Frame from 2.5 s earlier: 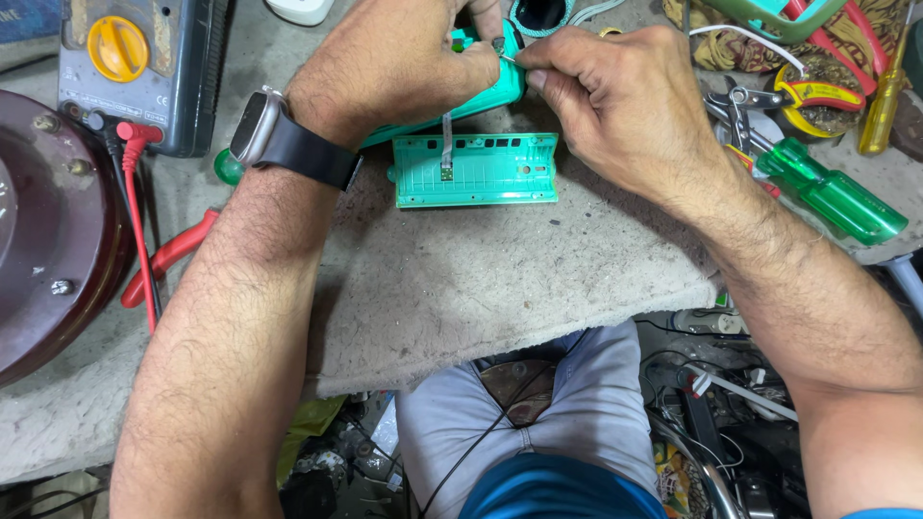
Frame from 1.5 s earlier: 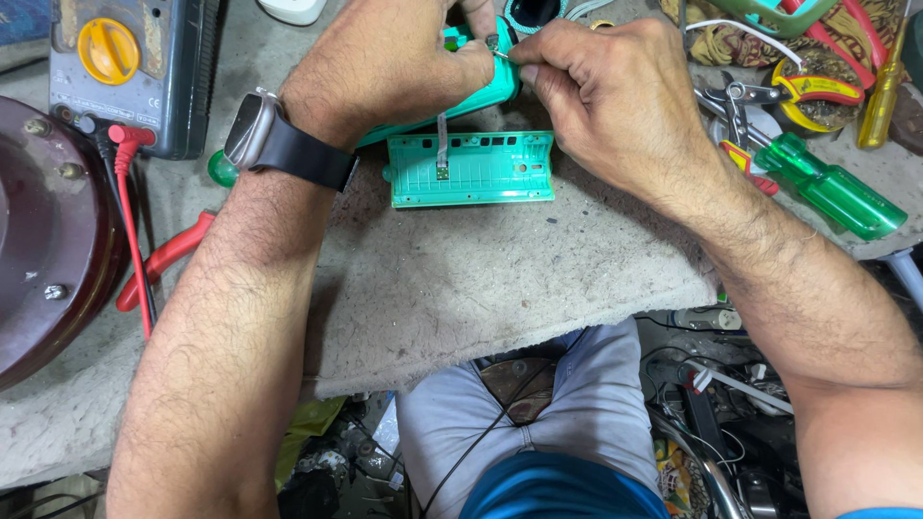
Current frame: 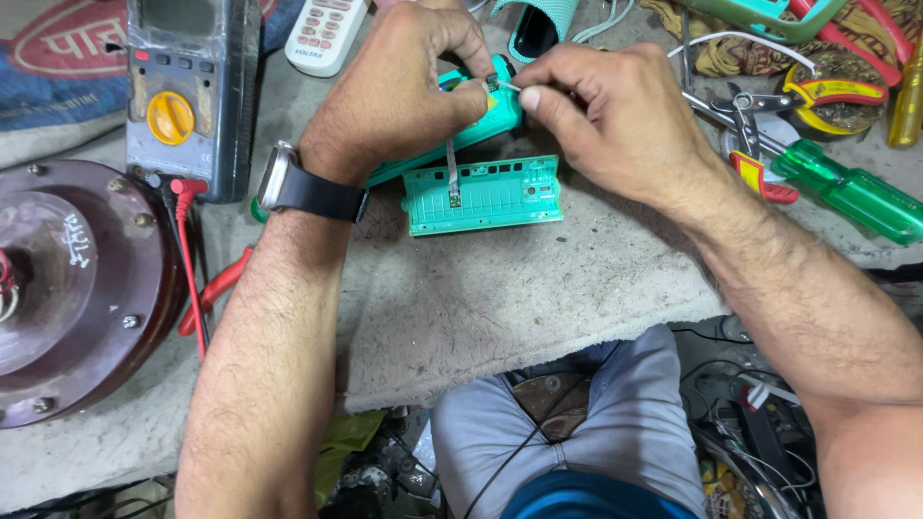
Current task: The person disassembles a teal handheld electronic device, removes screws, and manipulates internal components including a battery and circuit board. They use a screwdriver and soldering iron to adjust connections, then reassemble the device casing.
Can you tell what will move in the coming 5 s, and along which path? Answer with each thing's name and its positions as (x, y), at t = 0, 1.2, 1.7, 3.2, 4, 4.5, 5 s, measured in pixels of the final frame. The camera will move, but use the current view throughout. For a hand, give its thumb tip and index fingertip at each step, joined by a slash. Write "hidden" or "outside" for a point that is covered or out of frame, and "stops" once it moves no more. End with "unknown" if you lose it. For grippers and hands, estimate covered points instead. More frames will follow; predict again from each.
teal speaker body: (454, 130) (440, 181) (457, 133) (506, 77) (469, 103) (457, 105) (457, 111)
left hand: (477, 92)/(483, 69) (473, 133)/(483, 119) (496, 55)/(503, 59) (554, 28)/(558, 2) (498, 73)/(510, 42) (497, 73)/(509, 43) (489, 78)/(497, 54)
right hand: (521, 92)/(517, 81) (513, 127)/(520, 116) (515, 85)/(535, 73) (580, 11)/(588, 9) (535, 57)/(542, 47) (526, 57)/(530, 49) (524, 67)/(525, 48)

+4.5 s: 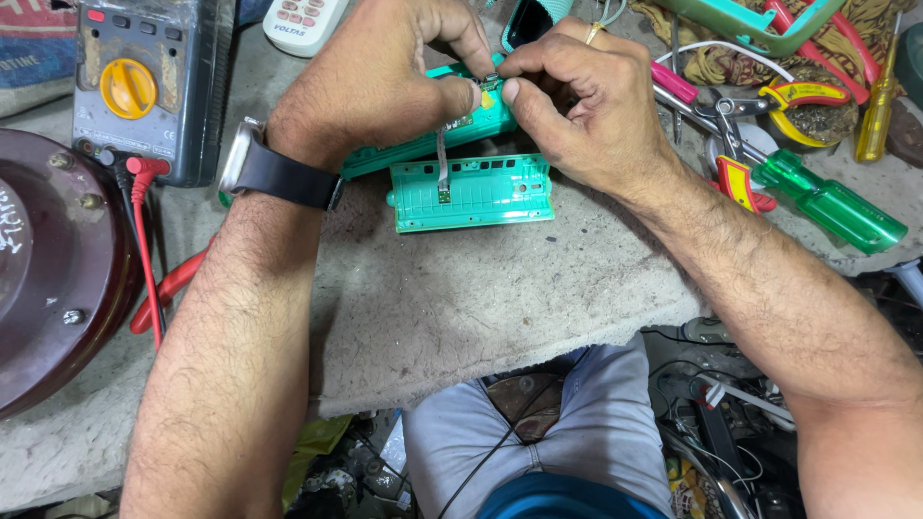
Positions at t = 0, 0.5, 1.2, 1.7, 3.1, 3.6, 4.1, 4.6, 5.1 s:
teal speaker body: (433, 133) (433, 139) (488, 104) (498, 110) (513, 111) (518, 99) (517, 102) stops
teal cover panel: (472, 193) (472, 193) (477, 192) (493, 195) (491, 206) stops
left hand: (479, 102)/(493, 71) (469, 107)/(479, 82) (467, 107)/(485, 92) (477, 139)/(496, 131) (483, 127)/(505, 110) (487, 134)/(501, 113) (492, 139)/(504, 116) (490, 136)/(503, 121) (490, 139)/(499, 124)
right hand: (509, 85)/(514, 77) (507, 96)/(509, 76) (523, 171)/(541, 114) (555, 219)/(554, 182) (539, 139)/(539, 122) (544, 139)/(539, 122) (541, 144)/(536, 127) (537, 144)/(534, 129) (543, 136)/(546, 122)

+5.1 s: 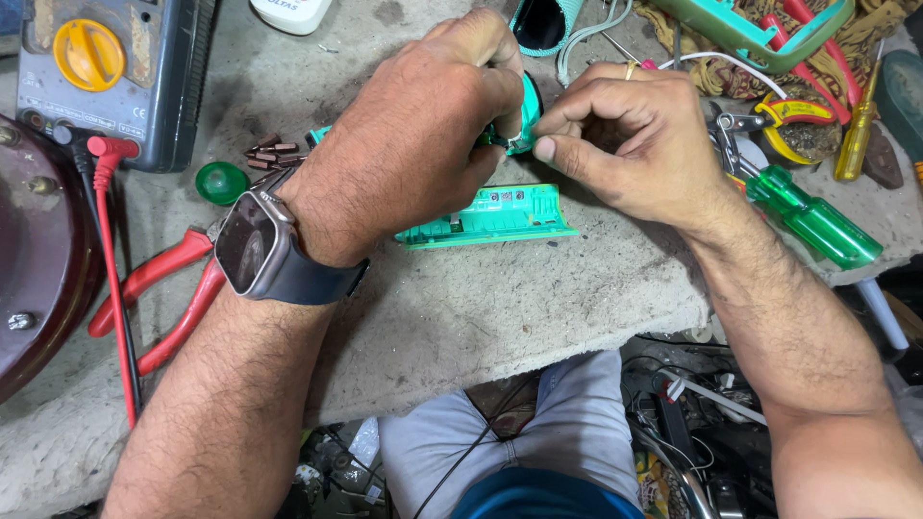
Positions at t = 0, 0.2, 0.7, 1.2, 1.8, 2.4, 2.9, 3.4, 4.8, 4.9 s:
teal speaker body: (516, 118) (520, 112) (522, 115) (518, 115) (518, 116) (505, 118) (474, 115) (466, 140) (440, 147) (426, 143)
left hand: (487, 148)/(499, 134) (487, 148)/(500, 129) (493, 147)/(496, 133) (492, 151)/(504, 127) (494, 153)/(510, 136) (486, 134)/(507, 132) (486, 121)/(503, 112) (484, 113)/(513, 110) (476, 118)/(508, 106) (481, 113)/(506, 102)
right hand: (540, 146)/(545, 132) (531, 149)/(538, 138) (532, 154)/(529, 136) (531, 154)/(532, 136) (526, 153)/(563, 141) (536, 147)/(551, 120) (510, 134)/(537, 81) (516, 127)/(540, 83) (508, 133)/(529, 86) (504, 124)/(525, 83)

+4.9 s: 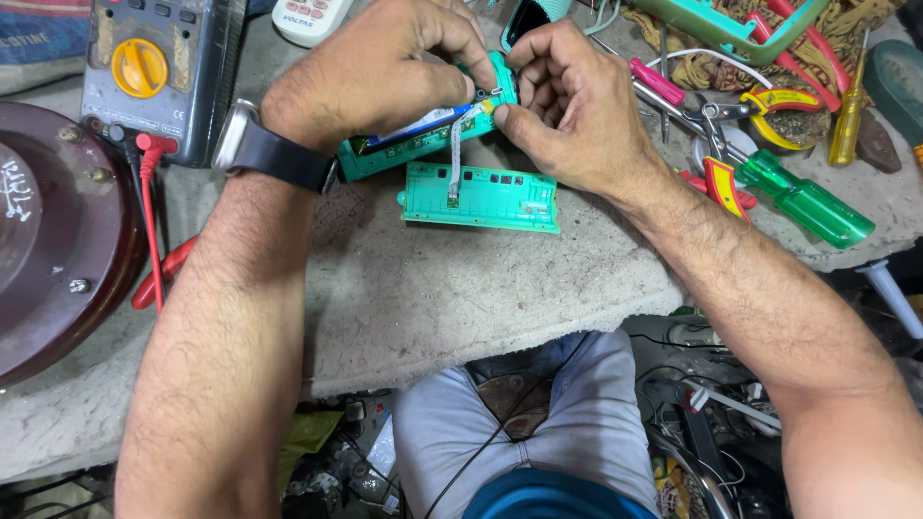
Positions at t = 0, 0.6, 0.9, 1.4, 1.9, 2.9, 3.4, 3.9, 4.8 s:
teal speaker body: (428, 127) (417, 123) (412, 119) (415, 125) (416, 129) (430, 142) (433, 147) (435, 154) (422, 152)
teal cover panel: (479, 198) (479, 198) (479, 198) (479, 198) (479, 198) (479, 198) (473, 199) (469, 190) (481, 170)
left hand: (476, 94)/(498, 84) (485, 87)/(514, 73) (480, 81)/(508, 68) (474, 89)/(494, 76) (474, 89)/(494, 76) (463, 111)/(493, 106) (472, 114)/(496, 107) (481, 105)/(497, 119) (482, 99)/(498, 118)
right hand: (501, 109)/(518, 69) (491, 94)/(501, 60) (494, 88)/(509, 78) (503, 90)/(518, 92) (510, 105)/(518, 88) (567, 166)/(592, 114) (536, 225)/(538, 199) (536, 163)/(533, 126) (531, 188)/(534, 110)

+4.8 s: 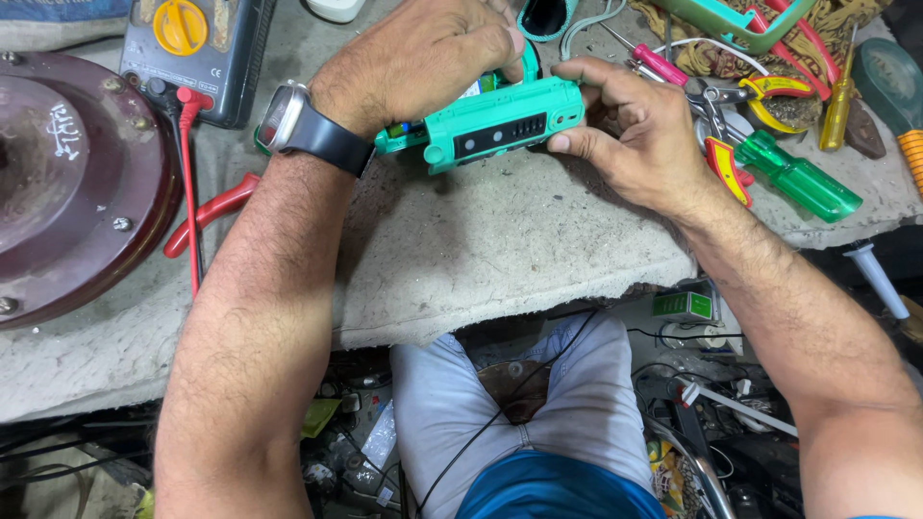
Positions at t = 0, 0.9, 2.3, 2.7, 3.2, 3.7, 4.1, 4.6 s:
teal speaker body: (454, 98) (449, 97) (442, 106) (448, 105) (452, 105) (458, 102) (477, 94) (486, 91)
teal cover panel: (503, 124) (451, 106) (452, 90) (452, 90) (459, 89) (466, 88) (481, 84) (491, 82)
pink-handled screwdriver: (652, 61) (652, 61) (652, 61) (652, 61) (652, 61) (652, 61) (652, 61) (630, 62)
left hand: (516, 43)/(524, 70) (502, 60)/(510, 37) (415, 167)/(406, 72) (395, 150)/(382, 102) (404, 140)/(396, 88) (414, 135)/(413, 59) (458, 146)/(458, 13) (469, 138)/(481, 12)
right hand: (550, 141)/(555, 66) (509, 130)/(510, 47) (500, 134)/(505, 40) (496, 134)/(493, 39) (495, 136)/(490, 38) (499, 136)/(495, 41) (496, 134)/(494, 43) (641, 49)/(649, 32)

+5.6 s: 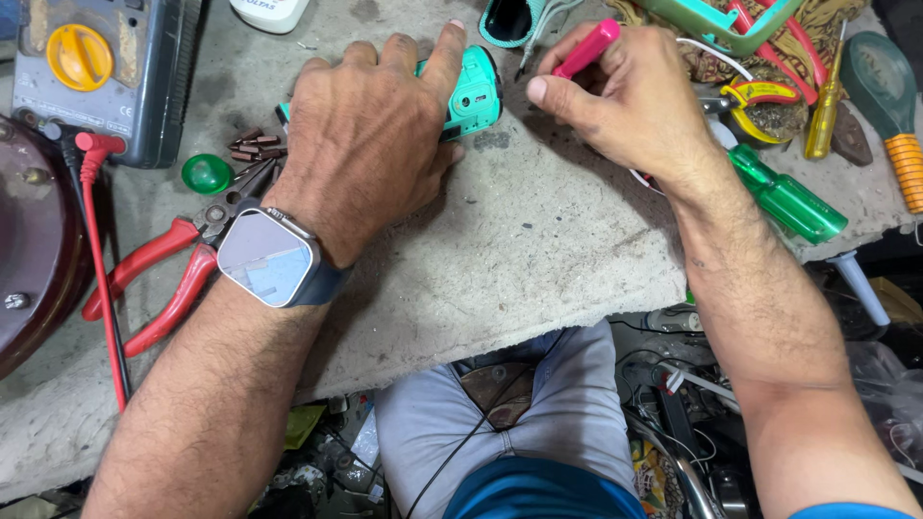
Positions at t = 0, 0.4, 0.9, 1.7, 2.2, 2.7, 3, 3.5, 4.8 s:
teal speaker body: (461, 104) (465, 102) (466, 101) (466, 99) (466, 101) (466, 96) (471, 94) (469, 93) (479, 87)
teal cover panel: (470, 92) (473, 90) (474, 91) (474, 89) (474, 90) (475, 88) (479, 87) (477, 86) (488, 84)
pink-handled screwdriver: (577, 59) (605, 80) (592, 88) (587, 96) (585, 91) (587, 72) (604, 60) (592, 83) (540, 63)
left hand: (444, 151)/(446, 23) (433, 129)/(448, 18) (434, 135)/(450, 17) (455, 143)/(452, 15) (460, 146)/(446, 19) (465, 136)/(436, 31) (456, 130)/(434, 25) (471, 135)/(432, 27) (473, 136)/(431, 66)
right hand: (538, 78)/(551, 71) (526, 85)/(553, 69) (520, 95)/(543, 84) (512, 94)/(538, 92) (511, 95)/(537, 87) (515, 79)/(545, 74) (528, 73)/(556, 60) (518, 85)/(548, 81) (498, 106)/(493, 73)

